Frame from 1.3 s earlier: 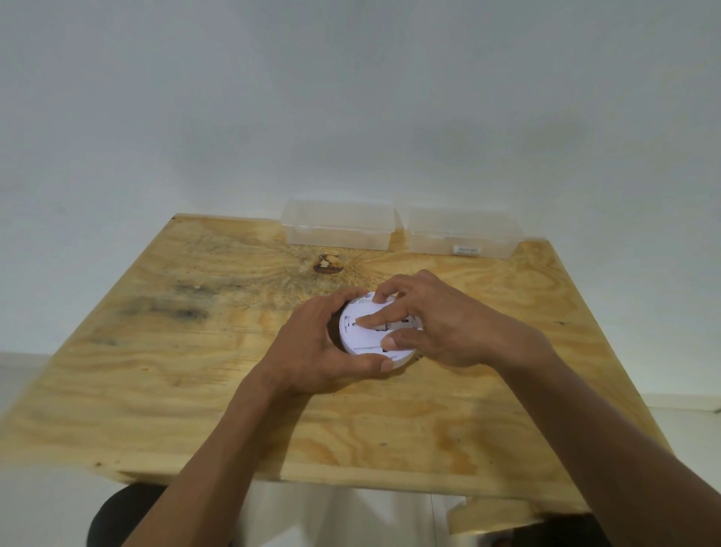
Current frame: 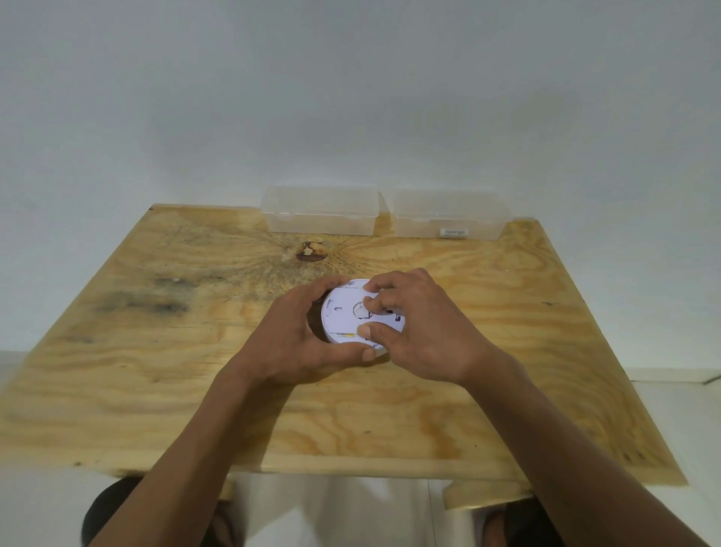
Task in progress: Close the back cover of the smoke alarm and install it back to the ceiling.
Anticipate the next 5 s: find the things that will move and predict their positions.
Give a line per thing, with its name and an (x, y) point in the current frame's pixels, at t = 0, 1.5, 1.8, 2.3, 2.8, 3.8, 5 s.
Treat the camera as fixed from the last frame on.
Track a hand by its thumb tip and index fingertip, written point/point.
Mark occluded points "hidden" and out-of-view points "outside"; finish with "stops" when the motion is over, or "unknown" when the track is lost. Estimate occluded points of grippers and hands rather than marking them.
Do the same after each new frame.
white round smoke alarm: (363, 317) (361, 300) (365, 293) (369, 291) (373, 292) (371, 283) (374, 276)
left hand: (377, 356)/(364, 287) (333, 289)/(348, 284) (335, 303)/(339, 282) (338, 297)/(341, 276) (343, 296)/(348, 276) (339, 286)/(341, 263) (347, 290)/(345, 258)
right hand: (360, 324)/(362, 304) (376, 309)/(375, 284) (401, 298)/(386, 284) (401, 287)/(391, 284) (404, 288)/(394, 286) (399, 294)/(398, 275) (405, 291)/(406, 271)

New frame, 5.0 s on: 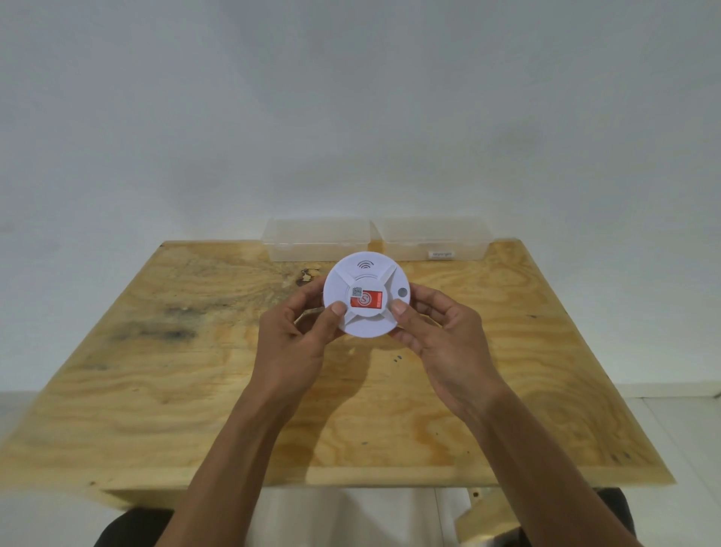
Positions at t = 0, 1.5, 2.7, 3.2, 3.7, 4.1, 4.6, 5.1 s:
white round smoke alarm: (366, 294) (365, 285) outside outside hidden hidden hidden hidden
left hand: (342, 307)/(339, 278) (339, 299)/(337, 270) outside outside unknown
right hand: (394, 306)/(396, 289) (395, 296)/(397, 277) outside unknown

